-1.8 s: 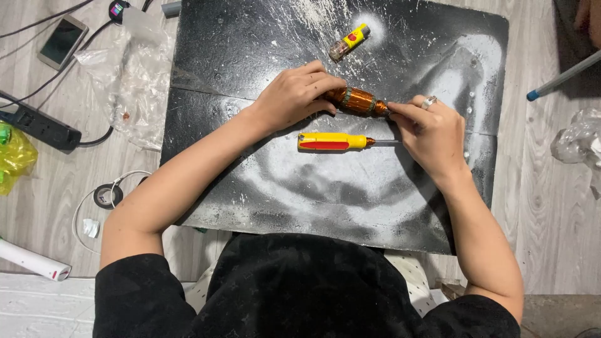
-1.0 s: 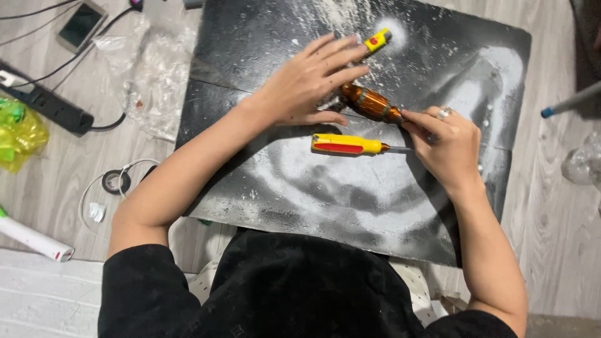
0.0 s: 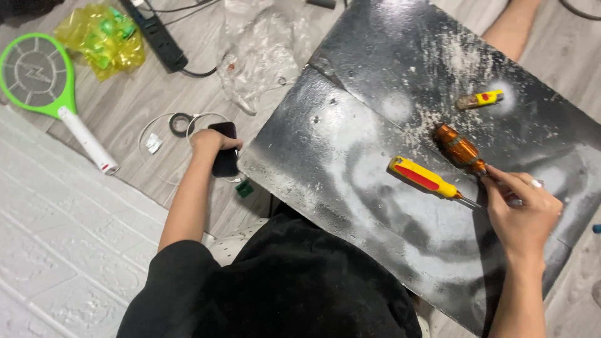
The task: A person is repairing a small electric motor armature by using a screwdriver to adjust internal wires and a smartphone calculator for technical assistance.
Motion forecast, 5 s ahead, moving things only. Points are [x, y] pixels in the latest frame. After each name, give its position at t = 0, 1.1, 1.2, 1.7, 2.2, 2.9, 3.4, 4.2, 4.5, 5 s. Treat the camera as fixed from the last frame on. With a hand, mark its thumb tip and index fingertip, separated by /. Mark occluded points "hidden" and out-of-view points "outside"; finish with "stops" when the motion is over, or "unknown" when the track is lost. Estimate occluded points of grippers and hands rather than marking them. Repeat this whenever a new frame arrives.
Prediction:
black smartphone: [224, 149] [211, 64] [212, 62] [220, 54] [227, 50] [232, 50] [234, 50] [225, 48] [216, 47] [221, 49]
left hand: [238, 148]/[213, 146] [224, 89]/[205, 52] [231, 97]/[198, 48] [233, 88]/[218, 41] [236, 95]/[220, 35] [239, 98]/[220, 35] [240, 97]/[222, 34] [240, 93]/[215, 33] [254, 94]/[213, 33] [257, 93]/[218, 33]

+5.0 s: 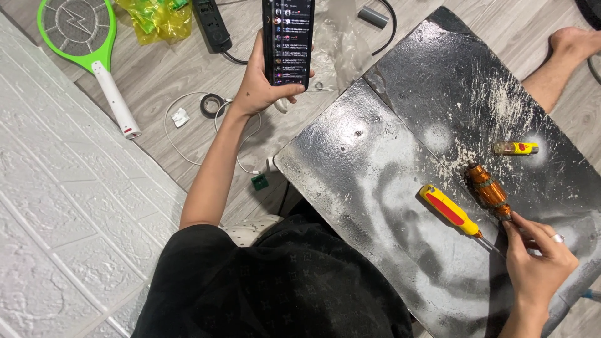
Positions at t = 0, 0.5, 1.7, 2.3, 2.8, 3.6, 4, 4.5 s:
copper-wound motor armature: [489, 192] [490, 191] [489, 192] [487, 192] [484, 191] [477, 187] [477, 187] [482, 198]
black smartphone: [288, 41] [286, 39] [283, 49] [284, 53] [268, 84] [290, 130] stops
left hand: [304, 91]/[286, 25] [293, 81]/[278, 19] [283, 54]/[282, 26] [298, 67]/[286, 35] [238, 52]/[276, 51] [234, 72]/[227, 77] [465, 233]/[502, 209] [452, 233]/[498, 225]
right hand: [512, 225]/[518, 215] [512, 225]/[519, 215] [512, 227]/[519, 216] [510, 226]/[516, 216] [508, 225]/[515, 215] outside outside outside

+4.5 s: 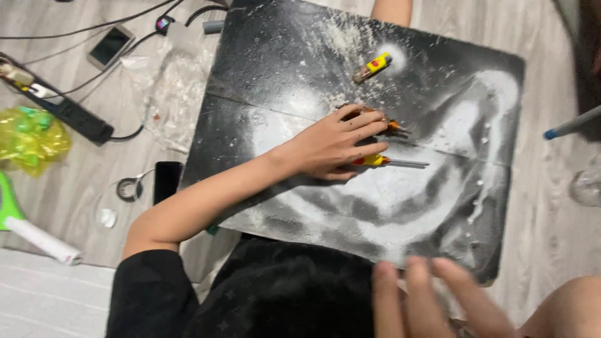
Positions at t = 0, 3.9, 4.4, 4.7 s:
left hand: [359, 171]/[385, 140] [358, 163]/[363, 143] [359, 157]/[355, 137] [359, 157]/[359, 137]
right hand: [390, 279]/[382, 274] [542, 277]/[523, 301] [411, 136]/[411, 133] [416, 122]/[416, 113]

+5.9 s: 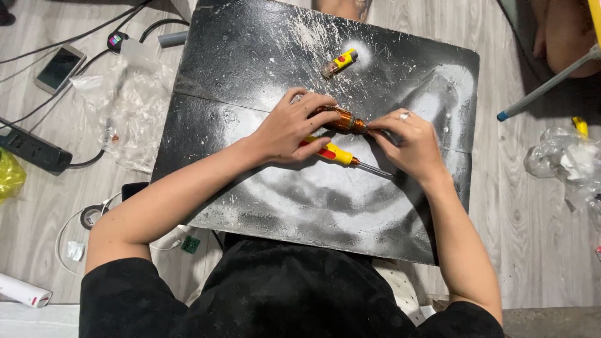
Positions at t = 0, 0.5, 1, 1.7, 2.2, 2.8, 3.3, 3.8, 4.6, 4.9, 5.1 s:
small metal motor end cap: hidden hidden hidden hidden hidden [302, 116] [304, 110] [302, 112] [291, 108] [296, 107] [300, 106]
left hand: [327, 137]/[341, 115] [317, 122]/[325, 101] [312, 123]/[326, 103] [328, 147]/[335, 127] [329, 156]/[331, 140] [319, 120]/[324, 96] [317, 113]/[322, 91] [315, 115]/[323, 101] [302, 117]/[315, 81] [324, 121]/[329, 98] [325, 120]/[331, 99]
right hand: [376, 130]/[372, 127] [369, 137]/[366, 132] [375, 125]/[371, 119] [369, 150]/[372, 147] [363, 153]/[362, 152] [365, 125]/[359, 108] [379, 125]/[369, 101] [375, 124]/[369, 103] [360, 127]/[355, 109] [343, 135]/[343, 105] [347, 128]/[345, 107]

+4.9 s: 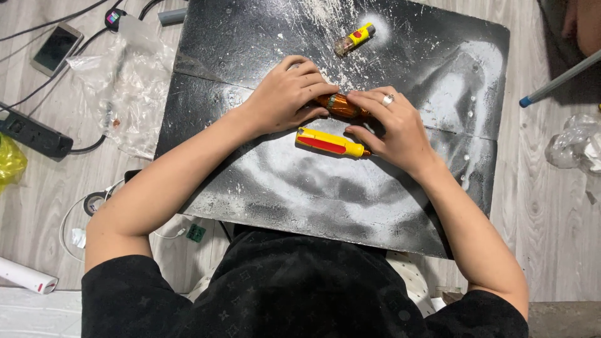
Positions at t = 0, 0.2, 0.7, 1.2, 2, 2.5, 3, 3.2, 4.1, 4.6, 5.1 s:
copper-wound motor armature: [342, 105] [345, 106] [370, 104] [397, 101] [394, 106] [397, 106] [405, 102] stops
yellow and red screwdriver: [348, 147] [348, 147] [348, 147] [348, 147] [348, 147] [348, 147] [348, 147] [348, 147] [348, 150] [316, 154] [305, 121]
small metal motor end cap: [300, 97] [304, 97] [313, 95] [312, 93] [319, 90] [313, 110] hidden hidden hidden hidden hidden
left hand: [330, 112]/[336, 87] [331, 111]/[337, 89] [328, 114]/[333, 72] [320, 97]/[327, 77] [321, 102]/[329, 95] [328, 100]/[335, 98] [344, 125]/[348, 120] [341, 119]/[348, 111] [340, 139]/[340, 120] [327, 158]/[338, 150] [326, 122]/[333, 110]
right hand: [349, 128]/[350, 95] [355, 120]/[352, 97] [385, 114]/[381, 94] [388, 113]/[385, 83] [388, 116]/[379, 95] [385, 115]/[375, 90] [346, 134]/[350, 123] [353, 124]/[352, 122] [378, 103]/[378, 103] [392, 108]/[392, 106] [365, 126]/[369, 128]

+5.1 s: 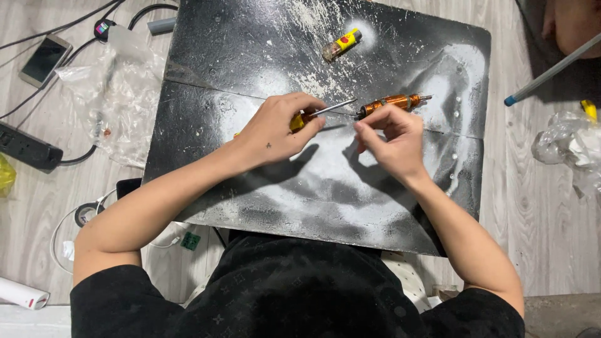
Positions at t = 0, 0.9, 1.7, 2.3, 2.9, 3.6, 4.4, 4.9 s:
yellow and red screwdriver: [297, 122] [298, 125] [285, 146] [280, 140] [288, 137] [282, 146] [289, 140] [277, 136]
left hand: [318, 123]/[325, 110] [330, 121]/[329, 113] [328, 158]/[316, 158] [320, 138]/[317, 140] [327, 140]/[323, 145] [323, 158]/[311, 159] [326, 141]/[326, 144] [318, 142]/[312, 143]
right hand: [357, 126]/[361, 127] [346, 128]/[351, 138] [340, 134]/[343, 137] [337, 145]/[339, 147] [334, 154]/[334, 156] stops

